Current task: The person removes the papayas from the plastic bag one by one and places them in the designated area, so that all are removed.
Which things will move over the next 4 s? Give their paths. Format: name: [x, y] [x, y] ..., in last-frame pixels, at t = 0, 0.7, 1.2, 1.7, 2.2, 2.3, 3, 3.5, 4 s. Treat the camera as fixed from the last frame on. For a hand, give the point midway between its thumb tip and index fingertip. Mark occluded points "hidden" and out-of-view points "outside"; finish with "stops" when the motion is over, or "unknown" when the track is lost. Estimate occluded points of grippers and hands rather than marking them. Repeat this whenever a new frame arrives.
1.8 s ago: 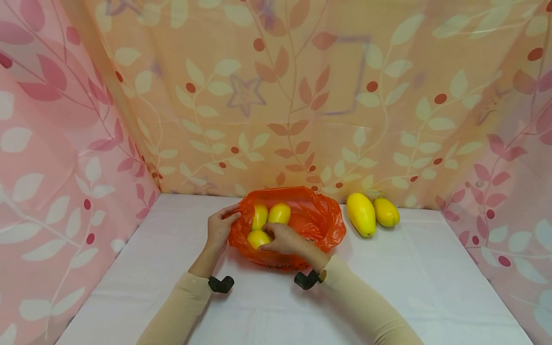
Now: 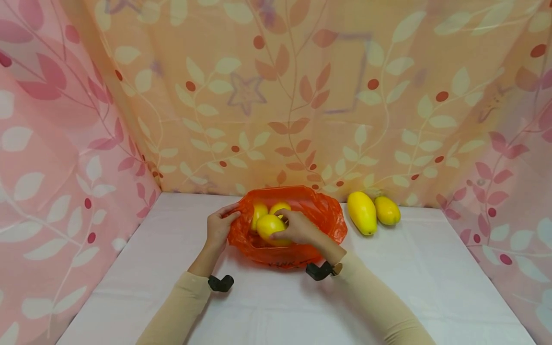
yellow papaya: [273, 230] [285, 219] [299, 210] [320, 198] [342, 189] [345, 188] [360, 185] [367, 185] [376, 186]
right hand: [270, 227] [281, 215] [297, 205] [320, 192] [343, 182] [345, 181] [361, 177] [368, 177] [378, 177]

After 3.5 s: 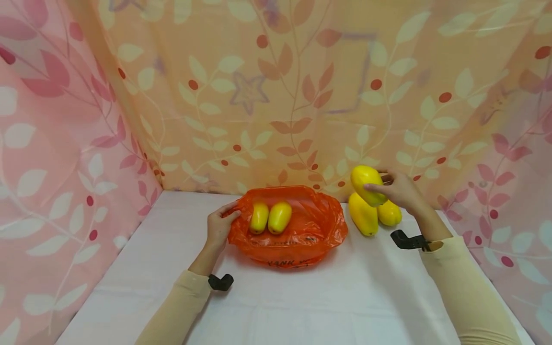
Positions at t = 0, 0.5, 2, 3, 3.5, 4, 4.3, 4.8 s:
yellow papaya: [368, 186] [378, 186] [399, 195] [415, 203] [416, 212] [416, 219] stops
right hand: [370, 178] [380, 177] [403, 187] [418, 196] unknown

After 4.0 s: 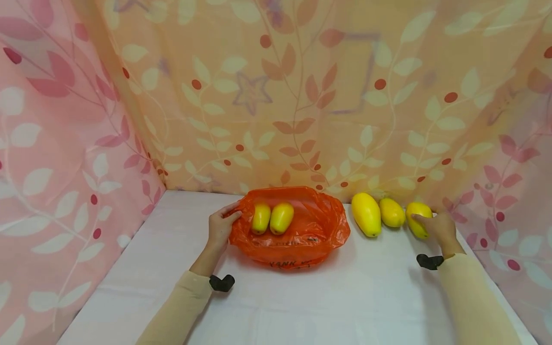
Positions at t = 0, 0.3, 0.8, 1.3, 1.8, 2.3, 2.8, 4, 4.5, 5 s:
right hand: [424, 213] [422, 217] [424, 217] [424, 212] [416, 198] [400, 190] [385, 185] [350, 181] [334, 182] [321, 182]

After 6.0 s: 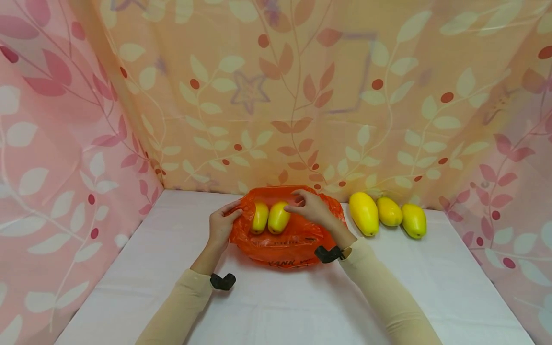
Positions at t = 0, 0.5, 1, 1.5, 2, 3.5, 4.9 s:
yellow papaya: [279, 218] [279, 218] [278, 217] [277, 217] [278, 217] [289, 204] [315, 199]
right hand: [287, 202] [279, 205] [279, 204] [278, 207] [276, 208] [285, 195] [312, 189]

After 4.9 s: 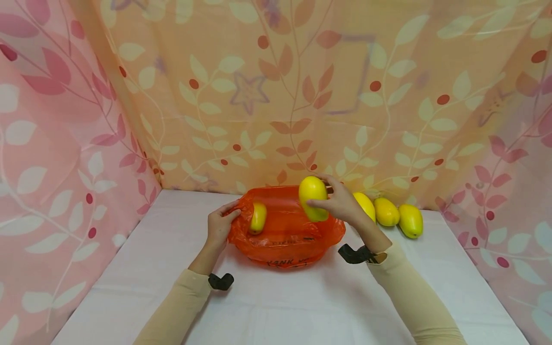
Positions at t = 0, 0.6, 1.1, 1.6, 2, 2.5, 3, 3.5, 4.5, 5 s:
yellow papaya: [314, 199] [328, 201] [339, 201] [355, 201] [365, 208] [372, 220] [377, 233] [382, 242] [386, 254] [387, 254]
right hand: [310, 189] [326, 191] [337, 191] [355, 191] [364, 196] [371, 209] [374, 223] [380, 231] [382, 243] [382, 243]

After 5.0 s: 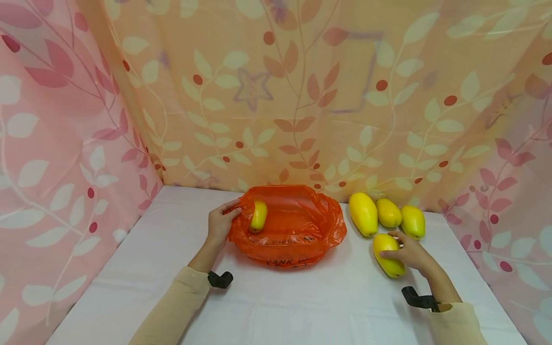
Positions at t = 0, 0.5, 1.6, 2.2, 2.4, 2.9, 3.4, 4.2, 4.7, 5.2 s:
right hand: [384, 244] [384, 242] [384, 243] [384, 243] [384, 243] [392, 237] [386, 219] [350, 204] [322, 200] [296, 201]

